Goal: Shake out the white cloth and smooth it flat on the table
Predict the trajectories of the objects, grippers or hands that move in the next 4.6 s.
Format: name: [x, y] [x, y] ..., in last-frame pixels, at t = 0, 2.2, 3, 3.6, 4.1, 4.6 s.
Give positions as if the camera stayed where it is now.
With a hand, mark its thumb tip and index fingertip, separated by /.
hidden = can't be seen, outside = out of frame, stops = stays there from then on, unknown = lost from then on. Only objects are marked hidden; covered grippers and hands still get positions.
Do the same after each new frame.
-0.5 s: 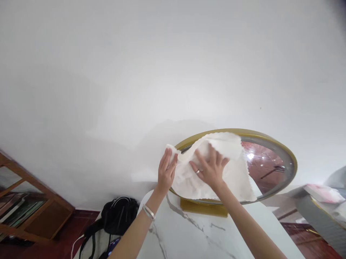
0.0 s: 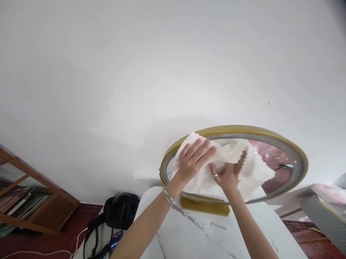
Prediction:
white cloth: [222, 165] [196, 186] [202, 160] [215, 179] [203, 195] [264, 143]
left hand: [206, 155]/[216, 148] [177, 196]/[177, 186] [182, 169]/[181, 159] [189, 186]/[192, 181] [192, 201]/[191, 194] [245, 138]/[238, 119]

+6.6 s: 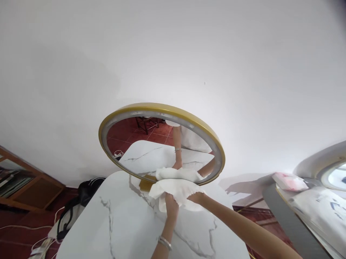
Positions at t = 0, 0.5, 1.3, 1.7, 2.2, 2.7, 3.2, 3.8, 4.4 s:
white cloth: [176, 191] [189, 155] [186, 216] [187, 220] [186, 221] [191, 223] [195, 226] [221, 233] outside
left hand: [177, 192]/[174, 185] [190, 161]/[190, 162] [179, 235]/[175, 238] [175, 238]/[172, 241] [169, 244]/[166, 238] [168, 205]/[166, 206] [160, 199]/[159, 201] [166, 197]/[161, 199] [181, 216]/[184, 220]

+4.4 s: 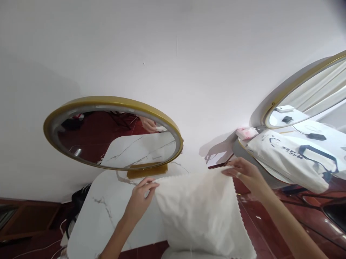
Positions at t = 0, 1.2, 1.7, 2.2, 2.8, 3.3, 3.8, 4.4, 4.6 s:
white cloth: [201, 212] [188, 181] [191, 188] [192, 181] [192, 188] [192, 189] [189, 196] [158, 204] [171, 203]
left hand: [155, 185]/[160, 188] [178, 160]/[175, 159] [182, 179]/[183, 168] [185, 171]/[184, 162] [185, 197]/[182, 183] [184, 196]/[181, 183] [176, 181]/[172, 170] [149, 189]/[146, 178] [166, 186]/[167, 176]
right hand: [229, 168]/[231, 168] [179, 159]/[180, 154] [190, 172]/[191, 163] [190, 161]/[190, 154] [199, 189]/[197, 177] [196, 196]/[194, 181] [182, 210]/[180, 193] [152, 226]/[150, 204] [166, 223]/[164, 203]

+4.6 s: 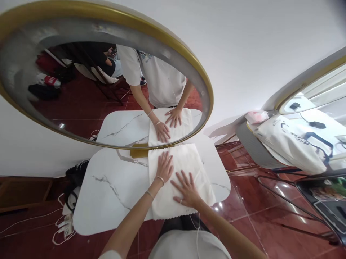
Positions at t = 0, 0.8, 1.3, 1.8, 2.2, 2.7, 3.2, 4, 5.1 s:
white cloth: [178, 181] [188, 182] [161, 181] [161, 183] [128, 193] [160, 186] [129, 192] [125, 172] [118, 180]
left hand: [172, 166]/[173, 156] [180, 167]/[175, 155] [157, 166]/[156, 155] [163, 171]/[163, 158] [129, 178]/[130, 167] [158, 180]/[158, 168] [130, 183]/[128, 170] [118, 155]/[116, 148] [102, 178]/[105, 169]

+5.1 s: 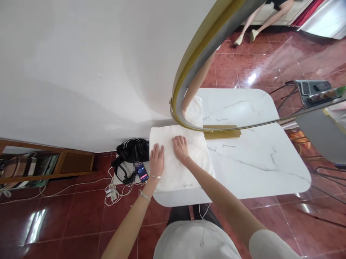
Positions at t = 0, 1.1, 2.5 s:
white cloth: [178, 158] [216, 174] [256, 189]
left hand: [163, 155]/[163, 146] [198, 180]/[194, 167] [258, 181]/[274, 180]
right hand: [174, 143]/[171, 139] [205, 182]/[201, 171] [231, 187]/[248, 175]

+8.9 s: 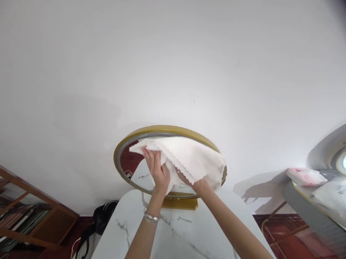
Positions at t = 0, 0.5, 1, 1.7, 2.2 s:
white cloth: [184, 160] [204, 188] [202, 216] [203, 223] [202, 241]
left hand: [161, 162]/[158, 151] [186, 191]/[190, 179] [189, 236]/[188, 218] [180, 216]/[179, 215] [165, 254]/[163, 258]

